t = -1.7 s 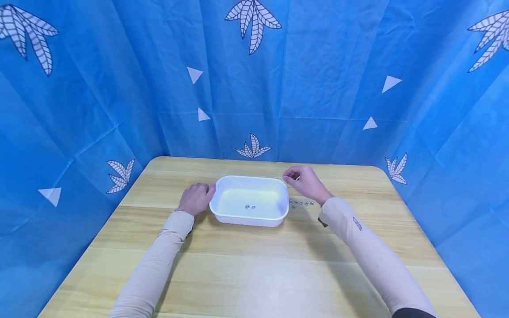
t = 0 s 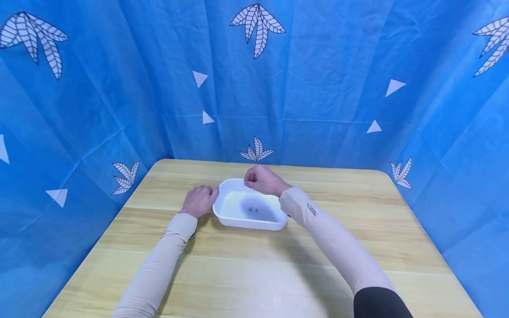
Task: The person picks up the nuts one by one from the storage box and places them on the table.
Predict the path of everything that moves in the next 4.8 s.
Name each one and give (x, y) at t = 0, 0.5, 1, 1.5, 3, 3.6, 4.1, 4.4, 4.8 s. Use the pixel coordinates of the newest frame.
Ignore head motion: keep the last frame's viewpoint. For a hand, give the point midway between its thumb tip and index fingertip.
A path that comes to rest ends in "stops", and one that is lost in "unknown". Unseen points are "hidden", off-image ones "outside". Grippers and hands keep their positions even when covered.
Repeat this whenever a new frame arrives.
small metal nut: (251, 209) (251, 209) (251, 209) hidden hidden (243, 199) (240, 196) (240, 193) (242, 189)
right hand: (242, 185) (241, 190) (243, 201) (246, 210) (241, 203) (237, 199) (235, 196) (235, 194) (237, 190)

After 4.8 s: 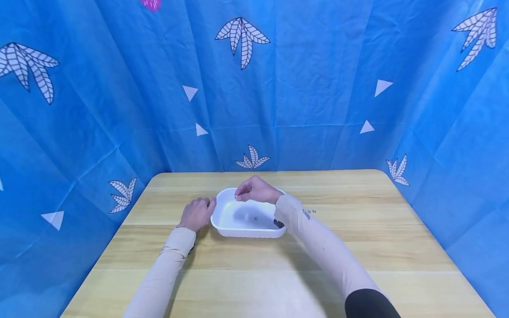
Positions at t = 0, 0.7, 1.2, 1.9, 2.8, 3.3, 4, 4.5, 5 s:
small metal nut: (237, 197) (246, 192) (257, 190) (282, 191) (299, 211) stops
right hand: (232, 199) (241, 193) (253, 192) (278, 193) (297, 213) (296, 216) (297, 214) (286, 197) (262, 185)

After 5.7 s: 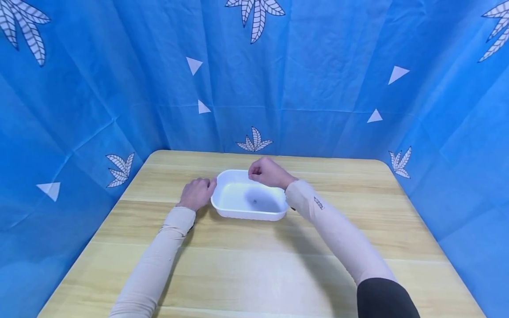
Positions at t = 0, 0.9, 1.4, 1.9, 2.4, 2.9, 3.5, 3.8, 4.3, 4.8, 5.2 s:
small metal nut: (255, 201) (255, 201) hidden hidden hidden hidden hidden (244, 191) (242, 185) (244, 182) (249, 178)
right hand: (246, 178) (246, 195) (253, 198) (255, 198) (251, 196) (249, 196) (248, 196) (240, 192) (239, 186) (240, 183) (245, 179)

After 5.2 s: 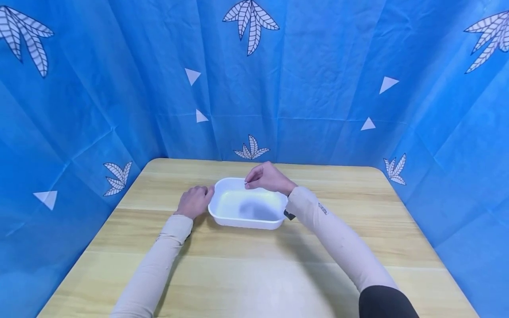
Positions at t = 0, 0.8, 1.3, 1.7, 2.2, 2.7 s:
small metal nut: (246, 185) (271, 182) (291, 188) (297, 200) (304, 208) (304, 209)
right hand: (242, 186) (267, 184) (288, 190) (295, 200) (301, 211) (301, 211)

